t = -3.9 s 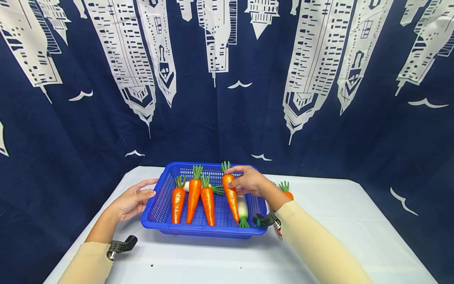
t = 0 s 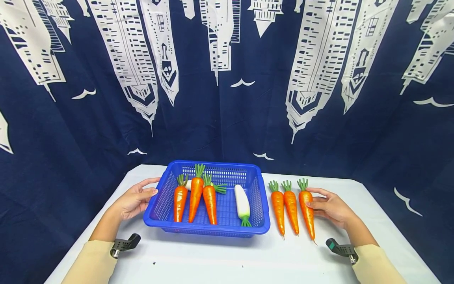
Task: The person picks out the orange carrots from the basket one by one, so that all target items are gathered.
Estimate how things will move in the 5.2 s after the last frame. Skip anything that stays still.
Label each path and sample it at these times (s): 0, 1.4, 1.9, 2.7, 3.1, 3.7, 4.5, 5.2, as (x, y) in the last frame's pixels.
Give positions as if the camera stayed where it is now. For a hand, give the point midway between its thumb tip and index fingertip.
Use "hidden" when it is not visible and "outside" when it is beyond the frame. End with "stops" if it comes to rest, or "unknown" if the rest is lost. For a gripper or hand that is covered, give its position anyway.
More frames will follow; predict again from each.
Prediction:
right hand: (309, 196) (307, 197) (308, 197) (309, 197) (309, 197) (305, 189) (278, 187) (255, 186)

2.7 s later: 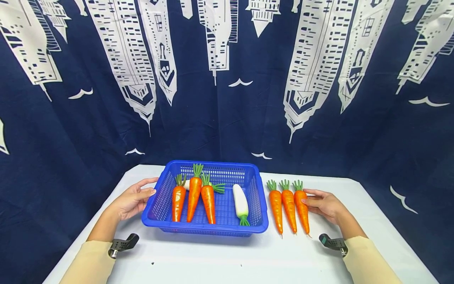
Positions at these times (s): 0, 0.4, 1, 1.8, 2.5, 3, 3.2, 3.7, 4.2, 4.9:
right hand: (307, 196) (307, 196) (303, 188) (277, 186) (254, 185) (237, 191) (231, 193) (221, 194) (214, 191) (208, 188)

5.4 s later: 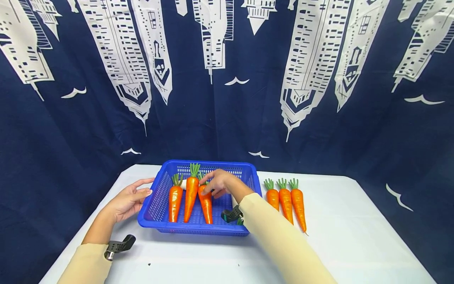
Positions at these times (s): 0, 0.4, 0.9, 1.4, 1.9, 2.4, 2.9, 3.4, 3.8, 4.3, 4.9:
orange carrot with green top: (206, 203) (206, 203) (207, 203) (209, 200) (213, 196) (215, 193) (220, 193) (227, 193) (234, 194) (242, 195) (255, 198)
right hand: (205, 190) (205, 191) (206, 191) (209, 189) (213, 182) (216, 177) (221, 176) (228, 175) (235, 175) (246, 176) (259, 179)

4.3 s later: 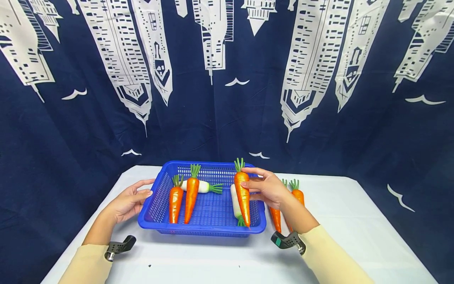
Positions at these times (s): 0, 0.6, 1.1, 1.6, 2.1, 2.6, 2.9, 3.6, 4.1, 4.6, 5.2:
orange carrot with green top: (243, 196) (255, 199) (268, 204) (276, 208) (288, 211) (301, 212) (304, 211) (310, 209) stops
right hand: (246, 177) (259, 179) (272, 184) (282, 187) (293, 191) (306, 193) (311, 192) (314, 194) (317, 193) (313, 194) (313, 196)

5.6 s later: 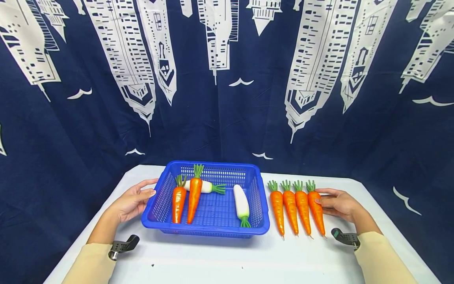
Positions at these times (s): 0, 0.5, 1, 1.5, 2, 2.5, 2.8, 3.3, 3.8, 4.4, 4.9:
right hand: (318, 197) (319, 197) (319, 197) (320, 193) (314, 183) (293, 183) (279, 185) (260, 189) (246, 188) (230, 187) (219, 188)

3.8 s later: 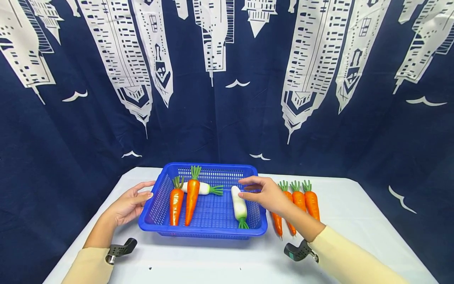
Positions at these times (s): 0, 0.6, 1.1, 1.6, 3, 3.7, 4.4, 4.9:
right hand: (243, 189) (227, 189) (217, 189) (209, 189) (197, 184) stops

